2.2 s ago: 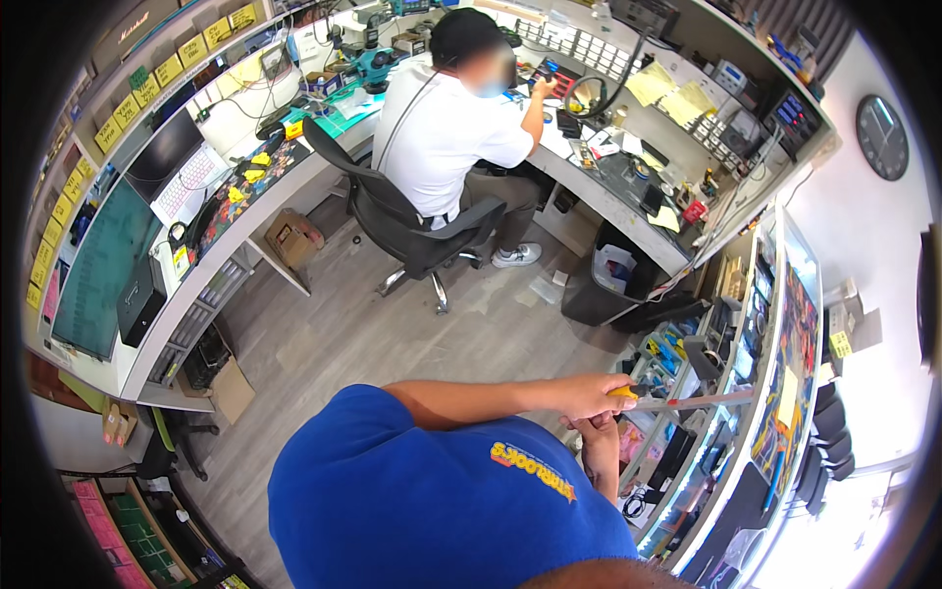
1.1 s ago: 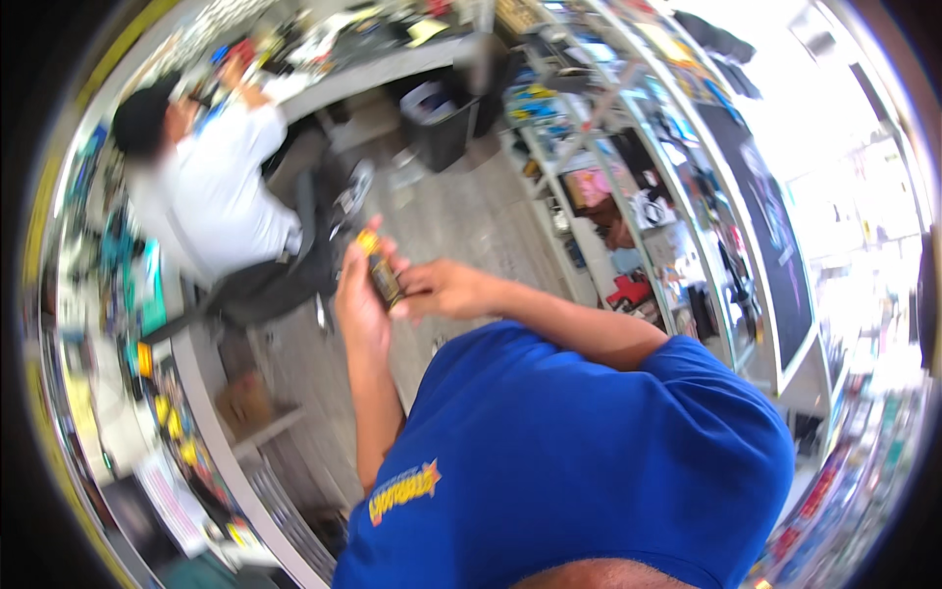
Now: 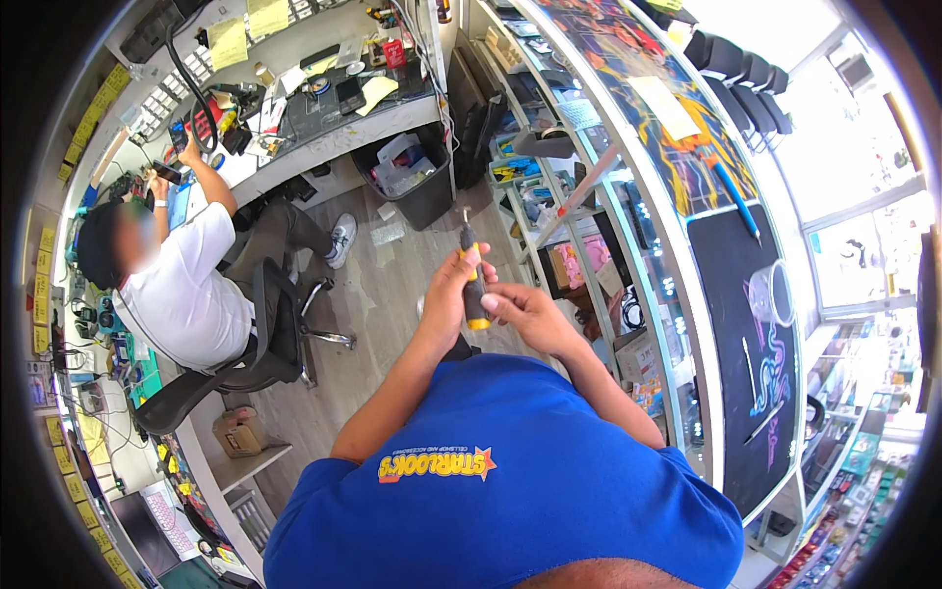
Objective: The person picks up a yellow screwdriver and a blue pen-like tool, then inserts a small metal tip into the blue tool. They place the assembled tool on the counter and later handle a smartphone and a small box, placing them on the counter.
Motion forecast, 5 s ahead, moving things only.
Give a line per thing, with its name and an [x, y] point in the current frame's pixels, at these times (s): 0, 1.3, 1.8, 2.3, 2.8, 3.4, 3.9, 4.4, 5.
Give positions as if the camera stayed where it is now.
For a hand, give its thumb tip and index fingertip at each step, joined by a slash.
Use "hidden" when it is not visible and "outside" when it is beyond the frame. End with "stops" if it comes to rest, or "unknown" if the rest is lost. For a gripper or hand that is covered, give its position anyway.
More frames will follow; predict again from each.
yellow and black rotary tool: [473, 277] [400, 176] [417, 163] [405, 164] [407, 164] stops
bubble-wrapped packet: [578, 113] [578, 113] [584, 110] [596, 101] [574, 99] [569, 92] hidden hidden hidden
left hand: [471, 251]/[486, 250] [402, 157]/[416, 168] [421, 145]/[432, 156] [406, 149]/[419, 157] [407, 147]/[420, 157] [407, 149]/[420, 157] [412, 148]/[424, 156] stops
right hand: [487, 300]/[480, 304] [631, 124]/[641, 136] [589, 126]/[620, 129] [635, 113]/[631, 121] [590, 125]/[611, 125] [577, 115]/[606, 114] [566, 102]/[584, 97] [566, 74]/[579, 72] [548, 60]/[554, 60]

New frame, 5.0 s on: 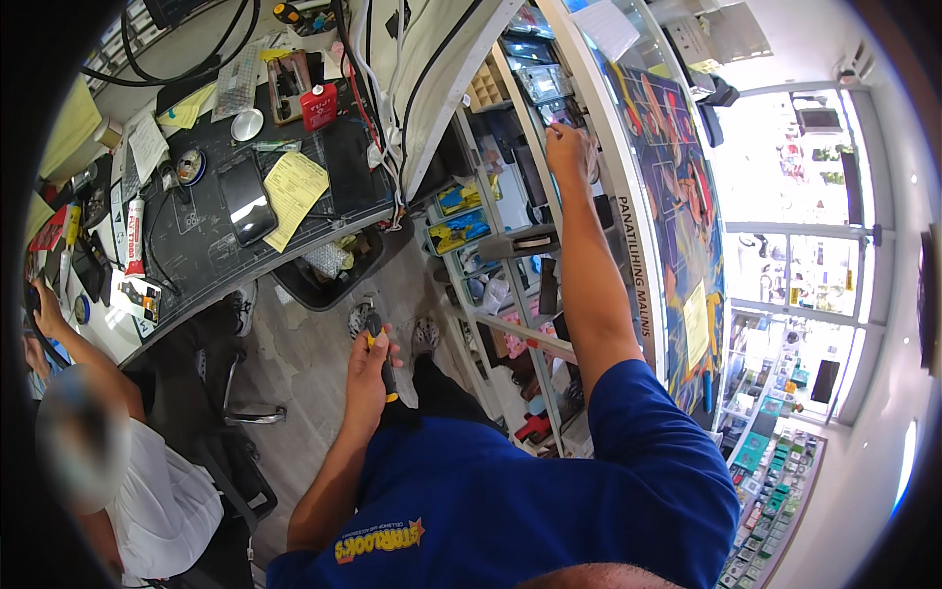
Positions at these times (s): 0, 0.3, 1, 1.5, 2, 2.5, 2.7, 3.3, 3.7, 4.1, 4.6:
yellow and black rotary tool: [381, 355] [381, 353] [354, 297] [374, 292] [430, 351] [388, 465] [404, 478] outside outside outside outside
left hand: [380, 336]/[389, 329] [382, 334]/[390, 328] [338, 277]/[365, 268] [365, 278]/[391, 263] [434, 350]/[451, 337] [382, 467]/[401, 439] [407, 491]/[412, 466] outside outside outside outside
right hand: [548, 130]/[552, 127] [542, 117]/[550, 114] [416, 379]/[413, 367] [418, 333]/[413, 315] [430, 393]/[422, 380] [438, 431]/[427, 416] [432, 458]/[418, 448] [360, 563]/[376, 544] outside outside outside

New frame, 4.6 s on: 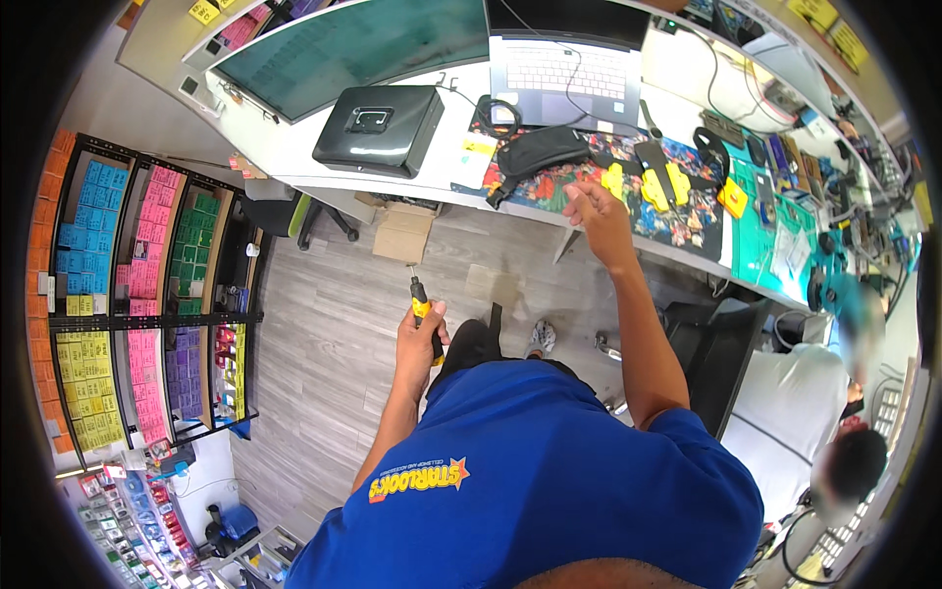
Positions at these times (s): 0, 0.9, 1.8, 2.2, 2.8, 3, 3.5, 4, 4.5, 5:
yellow and black rotary tool: [425, 317] [406, 180] [573, 230] [598, 457] [569, 585] outside outside outside outside outside
left hand: [442, 304]/[443, 308] [426, 174]/[425, 181] [584, 249]/[573, 249] [586, 476]/[584, 461] outside/[559, 584] outside outside outside outside outside
right hand: [571, 192]/[564, 197] [609, 171]/[604, 176] [584, 260]/[561, 268] [556, 472]/[559, 454] [514, 576]/[512, 562] [536, 586]/[535, 574] outside outside outside outside

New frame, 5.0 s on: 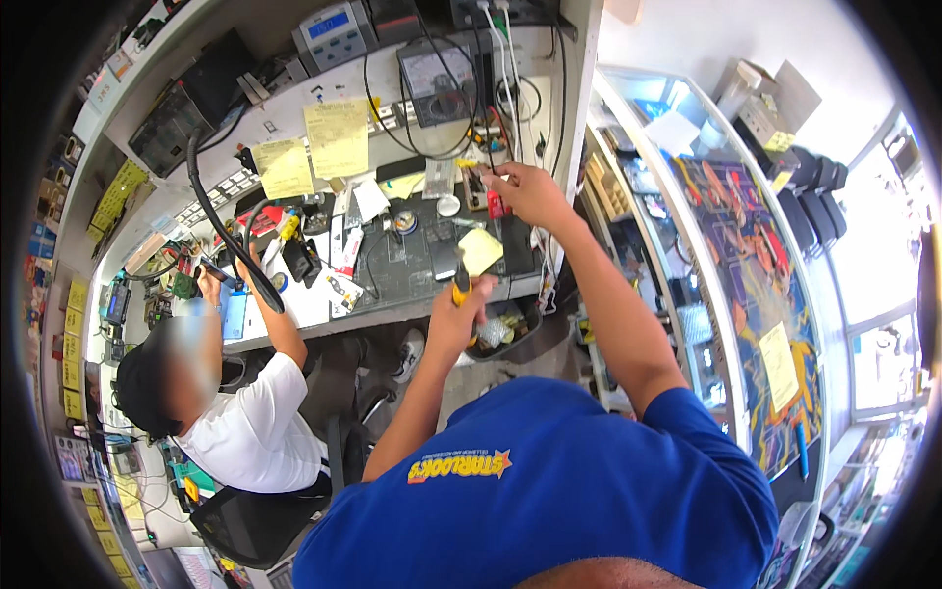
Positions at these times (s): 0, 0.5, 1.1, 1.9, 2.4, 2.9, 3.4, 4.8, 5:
yellow and black rotary tool: [462, 294] [494, 268] [408, 252] [435, 271] [452, 256] [447, 232] [537, 199] [724, 190] [724, 190]
thin black charging cable: [492, 159] [553, 324] [608, 371] [490, 289] [517, 272] [519, 276] [554, 285] [620, 203] [620, 203]
left hand: [486, 286]/[490, 283] [528, 253]/[522, 263] [412, 224]/[409, 225] [382, 226]/[400, 242] [406, 209]/[429, 228] [359, 220]/[435, 200] [483, 143]/[548, 155] [758, 242]/[761, 240] [755, 237]/[758, 235]
right hand: [495, 182]/[501, 180] [544, 346]/[552, 354] [671, 372]/[670, 366] [506, 302]/[497, 291] [526, 286]/[523, 273] [515, 293]/[515, 278] [585, 281]/[579, 267] [731, 375]/[722, 368] [747, 394]/[737, 389]

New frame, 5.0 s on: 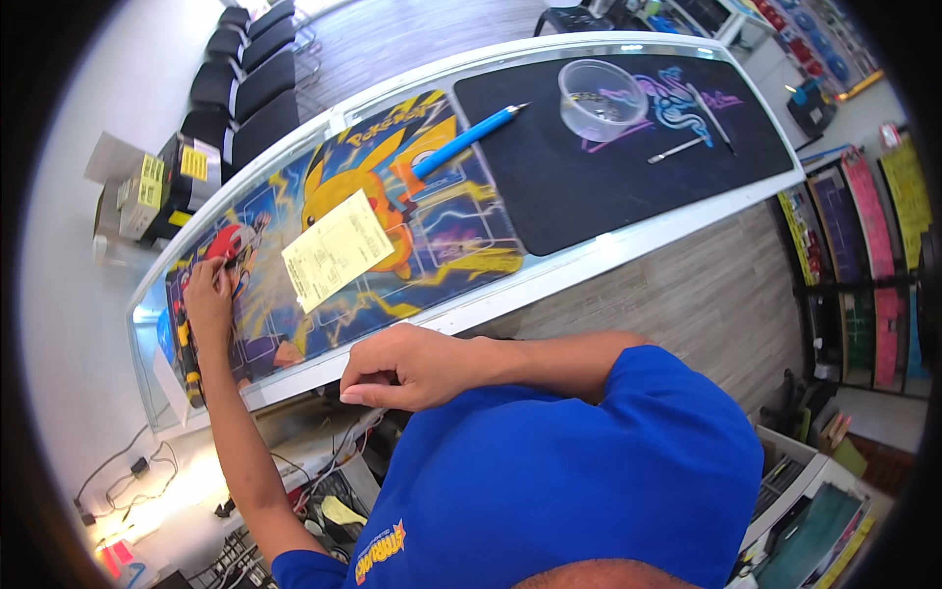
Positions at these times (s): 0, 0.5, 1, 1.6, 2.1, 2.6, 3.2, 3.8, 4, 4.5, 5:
blue pen-shaped electric tool: [465, 141] [465, 141] [465, 141] [465, 141] [465, 141] [479, 41] [621, 106] [528, 151] [537, 147] [557, 150] [567, 159]
silver pen with grey cap: [714, 121] [714, 121] [708, 108] [698, 146] [581, 180] stops
thin metal craft knife: [677, 150] [677, 150] [677, 150] [520, 142] [428, 215] [450, 212] [429, 235] stops
left hand: [224, 269]/[221, 260] [226, 259]/[221, 246] [671, 191]/[671, 180] [548, 189]/[540, 175] [430, 240]/[425, 209] [455, 247]/[453, 231] [505, 239]/[491, 210] [557, 194]/[534, 171] [555, 193]/[525, 171] [559, 197]/[524, 168] [560, 203]/[532, 170]
right hand: [357, 400]/[360, 392] [539, 380]/[533, 368] [713, 122]/[716, 117] [707, 164]/[704, 159] [550, 162]/[537, 144] [481, 42]/[463, 34] [622, 90]/[565, 69] [564, 116]/[501, 120] [580, 109]/[509, 129] [596, 116]/[552, 136] [592, 121]/[571, 132]

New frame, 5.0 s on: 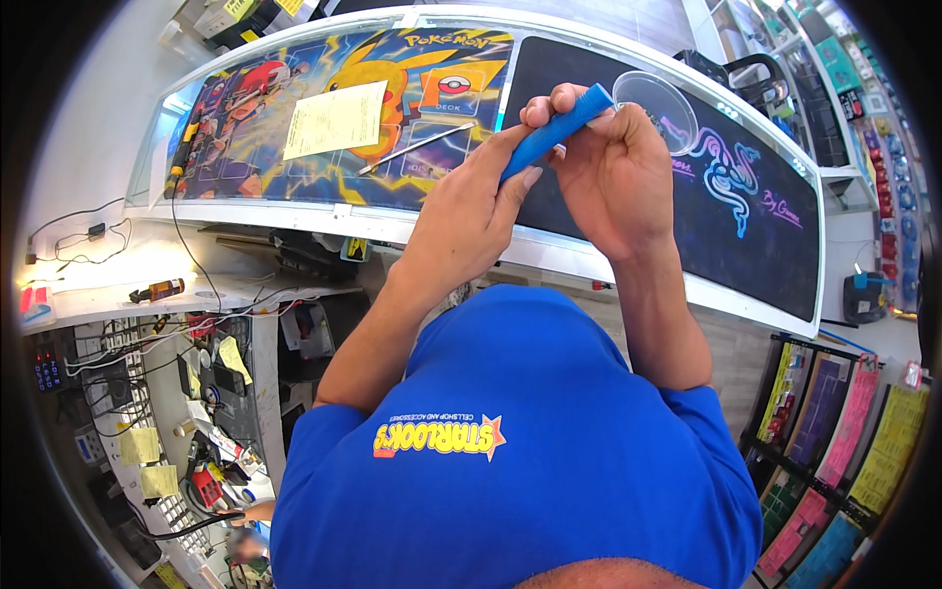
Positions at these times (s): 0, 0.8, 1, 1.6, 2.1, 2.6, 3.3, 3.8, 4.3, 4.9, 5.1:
blue pen-shaped electric tool: [555, 133] [566, 133] [569, 135] [550, 128] [550, 131] [566, 133] [464, 101] [434, 101] [437, 105] [482, 100] [516, 80]
small blue battery cover: hidden hidden hidden [560, 145] [629, 151] [663, 192] [598, 207] [574, 211] stops
left hand: [529, 173]/[525, 132] [540, 173]/[539, 126] [544, 174]/[542, 122] [550, 171]/[543, 145] [551, 171]/[565, 146] [566, 180]/[582, 154] [437, 120]/[496, 82] [404, 101]/[455, 69] [400, 97]/[445, 72] [509, 131]/[517, 93] [533, 145]/[527, 96]
right hand: [602, 112]/[566, 105] [614, 112]/[577, 89] [617, 118]/[579, 80] [600, 119]/[568, 88] [668, 160]/[658, 137] [687, 208]/[690, 181] [625, 214]/[626, 196] [599, 214]/[599, 198] [595, 214]/[594, 197] [595, 214]/[595, 198] [588, 218]/[590, 202]

